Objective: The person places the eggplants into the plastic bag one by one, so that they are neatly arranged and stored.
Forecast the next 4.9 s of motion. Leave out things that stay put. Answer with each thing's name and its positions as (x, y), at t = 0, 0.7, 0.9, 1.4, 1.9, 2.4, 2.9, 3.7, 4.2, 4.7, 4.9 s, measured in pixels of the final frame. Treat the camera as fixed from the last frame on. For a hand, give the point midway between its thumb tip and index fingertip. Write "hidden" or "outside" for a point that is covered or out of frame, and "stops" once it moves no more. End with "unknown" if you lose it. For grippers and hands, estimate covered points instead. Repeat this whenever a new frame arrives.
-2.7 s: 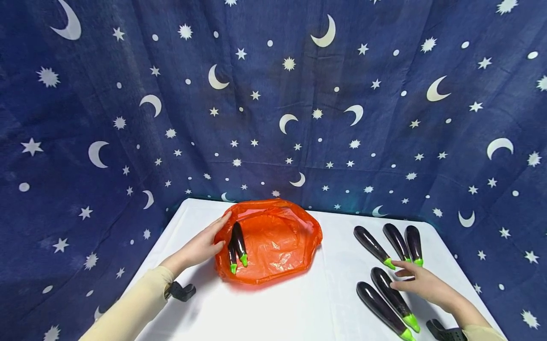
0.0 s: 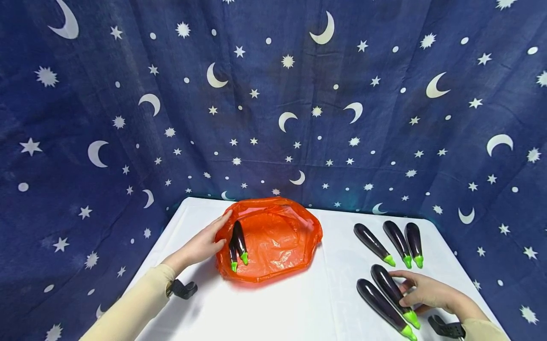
dark purple eggplant with green stem: (392, 294) (392, 294) (391, 292) (391, 289) (391, 289) (378, 251) (348, 237) (309, 232) (282, 236) (264, 232) (258, 230)
right hand: (399, 291) (398, 290) (397, 288) (397, 285) (397, 282) (386, 247) (356, 233) (316, 230) (287, 233) (268, 229) (261, 228)

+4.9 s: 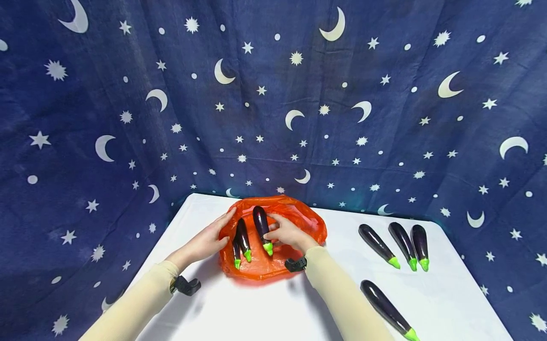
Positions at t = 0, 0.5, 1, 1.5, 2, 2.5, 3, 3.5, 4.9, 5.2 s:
dark purple eggplant with green stem: (262, 228) (255, 228) (253, 232) stops
right hand: (266, 226) (256, 226) (254, 230) (254, 231) (254, 232) (255, 231) (257, 231) (269, 236) (374, 265) (384, 281)

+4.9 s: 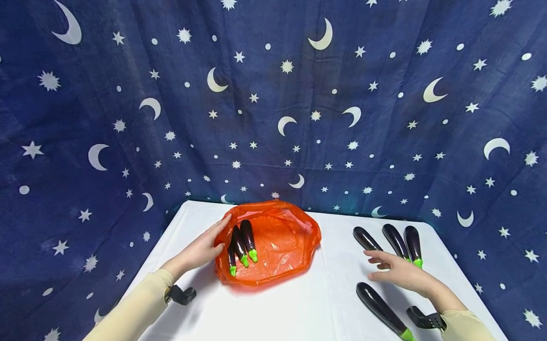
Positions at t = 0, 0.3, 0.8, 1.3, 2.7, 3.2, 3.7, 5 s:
right hand: (368, 266) (378, 281) (383, 298) (385, 305) (385, 308) (384, 309) (384, 308) (382, 305)

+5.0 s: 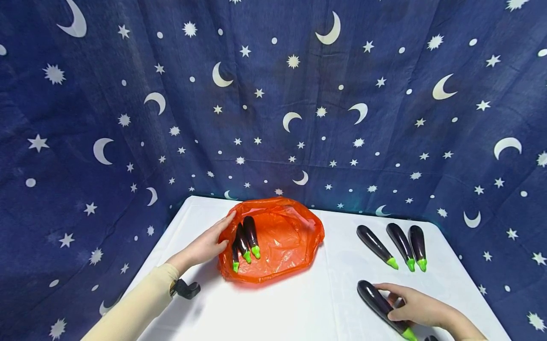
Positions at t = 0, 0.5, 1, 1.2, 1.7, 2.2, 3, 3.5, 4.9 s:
dark purple eggplant with green stem: (385, 309) (370, 281) (334, 255) (318, 249) (286, 237) (269, 230) (262, 229) stops
right hand: (385, 304) (372, 275) (337, 251) (320, 244) (286, 233) (269, 226) (262, 224) stops

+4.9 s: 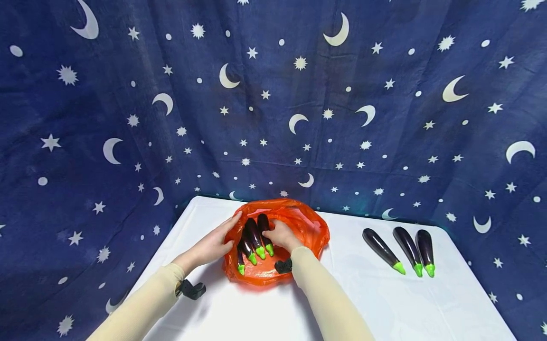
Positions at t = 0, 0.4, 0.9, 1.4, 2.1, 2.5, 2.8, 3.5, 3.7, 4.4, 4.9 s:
right hand: (266, 229) (268, 231) (288, 234) (325, 229) (377, 221) (383, 234) (383, 238) (385, 243) stops

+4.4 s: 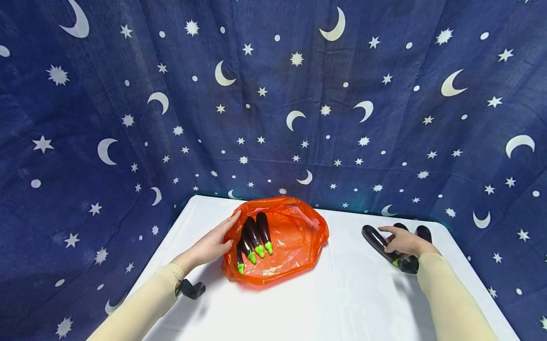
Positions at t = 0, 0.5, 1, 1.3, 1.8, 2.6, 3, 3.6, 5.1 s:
dark purple eggplant with green stem: (380, 244) (381, 244) (381, 245) (381, 245) (380, 243) (360, 230) (344, 230) (308, 236) (275, 229)
right hand: (386, 241) (387, 242) (386, 242) (386, 243) (385, 239) (365, 226) (351, 226) (313, 232) (278, 225)

